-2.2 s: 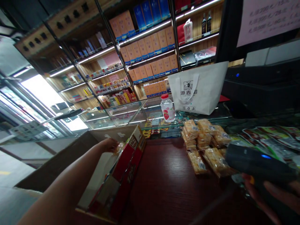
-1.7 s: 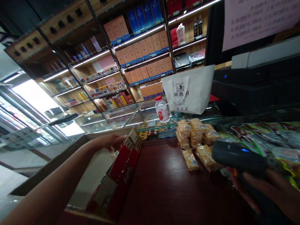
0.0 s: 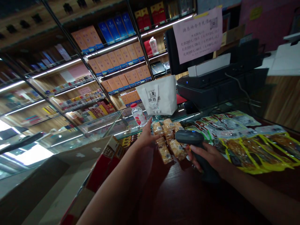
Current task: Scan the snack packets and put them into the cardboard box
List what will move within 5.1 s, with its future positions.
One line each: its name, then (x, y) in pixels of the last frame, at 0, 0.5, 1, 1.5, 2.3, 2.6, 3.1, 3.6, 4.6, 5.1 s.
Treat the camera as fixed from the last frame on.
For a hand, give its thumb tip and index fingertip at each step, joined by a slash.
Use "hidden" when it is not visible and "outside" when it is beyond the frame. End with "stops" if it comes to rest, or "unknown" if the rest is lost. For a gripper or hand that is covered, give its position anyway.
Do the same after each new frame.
dark handheld barcode scanner: (192, 141) (192, 139) (191, 139) (192, 139) (187, 148) (188, 149) (190, 149) (189, 149) (192, 141) (192, 139)
clear-wrapped golden snack packet: (157, 128) (174, 151) (177, 154) (177, 158) (154, 144) (154, 145) (122, 143) (87, 163) hidden hidden
left hand: (160, 137)/(153, 118) (177, 157)/(165, 134) (177, 160)/(166, 143) (167, 156)/(165, 157) (146, 148)/(143, 149) (145, 148)/(143, 149) (109, 147)/(106, 150) (90, 151)/(83, 156) (144, 136)/(145, 131) (161, 138)/(156, 129)
right hand: (190, 145)/(187, 150) (187, 148)/(188, 149) (186, 157)/(188, 150) (185, 157)/(187, 149) (185, 156)/(190, 166) (184, 156)/(191, 167) (187, 157)/(191, 168) (186, 157)/(190, 170) (189, 145)/(188, 151) (190, 145)/(189, 151)

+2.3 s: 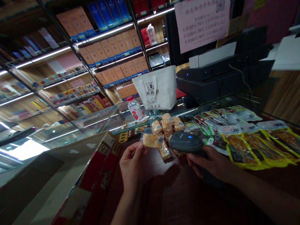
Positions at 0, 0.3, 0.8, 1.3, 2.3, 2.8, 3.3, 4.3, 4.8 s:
dark handheld barcode scanner: (188, 144) (189, 145) (191, 145) (189, 146) (194, 137) (194, 135) (193, 136) (194, 136) (190, 145)
clear-wrapped golden snack packet: (152, 141) (152, 141) (116, 140) (79, 160) hidden hidden hidden hidden hidden
clear-wrapped golden snack packet: (157, 127) (157, 127) (157, 127) (157, 127) (157, 127) (157, 127) (159, 135) (161, 142) (151, 139)
left hand: (143, 145)/(141, 146) (142, 145)/(140, 146) (100, 145)/(98, 148) (83, 148)/(74, 153) (141, 132)/(142, 126) (159, 133)/(154, 124) (167, 142)/(154, 130) (151, 145)/(150, 146) (141, 143)/(141, 143)
right hand: (186, 154)/(191, 163) (186, 154)/(191, 165) (188, 154)/(191, 165) (186, 154)/(190, 167) (191, 142)/(188, 147) (191, 141)/(189, 147) (188, 146)/(188, 146) (188, 145)/(191, 150) (186, 153)/(190, 161)

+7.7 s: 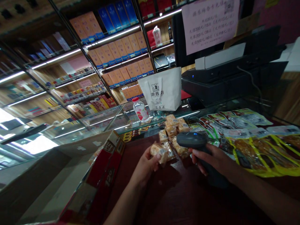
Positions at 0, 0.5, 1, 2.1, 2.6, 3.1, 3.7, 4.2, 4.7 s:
dark handheld barcode scanner: (194, 143) (192, 147) (189, 151) (193, 152) (193, 152) (195, 144) (201, 135) (202, 134) (199, 137)
clear-wrapped golden snack packet: (159, 153) (160, 150) (151, 147) (66, 149) (72, 183) (89, 161) hidden hidden hidden
clear-wrapped golden snack packet: (171, 120) (171, 120) (171, 120) (171, 120) (171, 120) (171, 120) (173, 119) (174, 141) (184, 155)
left hand: (161, 155)/(159, 146) (153, 152)/(150, 151) (145, 149)/(142, 150) (69, 145)/(65, 146) (90, 167)/(82, 169) unknown
right hand: (191, 150)/(191, 155) (189, 155)/(191, 160) (187, 160)/(193, 167) (189, 161)/(195, 173) (189, 161)/(194, 171) (192, 149)/(190, 155) (197, 140)/(195, 147) (194, 144)/(195, 146) (192, 149)/(193, 145)

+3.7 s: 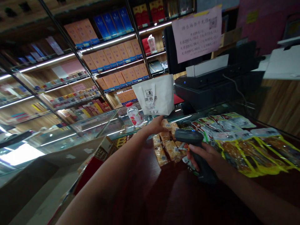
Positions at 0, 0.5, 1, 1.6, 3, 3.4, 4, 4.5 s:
dark handheld barcode scanner: (191, 139) (192, 139) (190, 141) (184, 150) (186, 154) (187, 150) (193, 138) (194, 138)
clear-wrapped golden snack packet: (166, 124) (167, 146) (176, 160) (150, 145) hidden (68, 190) (71, 185) (71, 185)
left hand: (169, 131)/(167, 118) (174, 157)/(163, 136) (167, 158)/(164, 149) (142, 148)/(138, 149) unknown
right hand: (187, 144)/(186, 151) (185, 148)/(187, 150) (182, 154)/(185, 149) (180, 158)/(185, 168) (182, 161)/(186, 172) (183, 157)/(183, 164) (189, 142)/(188, 151) (189, 142)/(190, 151)

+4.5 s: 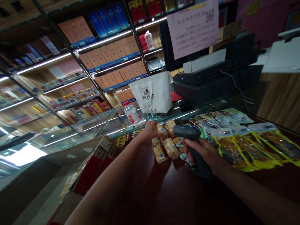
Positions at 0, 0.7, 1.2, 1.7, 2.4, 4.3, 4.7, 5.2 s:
dark handheld barcode scanner: (189, 135) (185, 140) (182, 143) (178, 151) (179, 151) (186, 139) (188, 136) (192, 131)
clear-wrapped golden snack packet: (160, 130) (167, 153) (158, 155) (143, 147) (145, 148) (70, 180) hidden hidden
clear-wrapped golden snack packet: (170, 127) (170, 127) (170, 127) (170, 127) (170, 127) (170, 127) (170, 127) (169, 136)
left hand: (163, 136)/(159, 125) (160, 155)/(157, 147) (149, 158)/(147, 156) (135, 154)/(134, 153) (135, 154)/(135, 154) (156, 139)/(156, 136) (173, 136)/(169, 123) (173, 146)/(162, 127)
right hand: (184, 139)/(186, 149) (177, 154)/(180, 150) (175, 157)/(178, 156) (175, 160)/(181, 168) (175, 160)/(181, 169) (181, 144)/(183, 152) (183, 141)/(185, 151) (184, 139)/(186, 144)

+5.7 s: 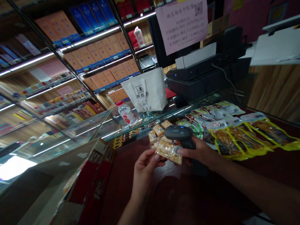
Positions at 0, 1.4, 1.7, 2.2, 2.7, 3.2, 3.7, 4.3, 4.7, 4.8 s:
dark handheld barcode scanner: (181, 135) (176, 147) (179, 147) (178, 147) (179, 143) (186, 131) (185, 130) (180, 136) (185, 136) (184, 137)
clear-wrapped golden snack packet: (169, 151) (142, 146) (114, 157) (67, 169) (74, 172) hidden hidden hidden hidden hidden
clear-wrapped golden snack packet: (159, 131) (159, 131) (159, 131) (159, 131) (159, 131) (159, 131) (156, 130) (166, 152) (168, 153) (168, 154)
left hand: (159, 155)/(157, 150) (135, 152)/(135, 152) (101, 164)/(102, 163) (61, 166)/(54, 170) (66, 163)/(66, 158) (149, 137)/(150, 133) (158, 132)/(153, 127) (179, 160)/(159, 146) (156, 155)/(156, 151) (155, 156)/(155, 154)
right hand: (176, 151)/(177, 145) (174, 155)/(182, 166) (177, 154)/(183, 166) (175, 155)/(181, 168) (176, 151)/(179, 161) (182, 136)/(182, 146) (182, 135)/(181, 144) (174, 154)/(179, 147) (176, 151)/(179, 147) (176, 151)/(179, 149)

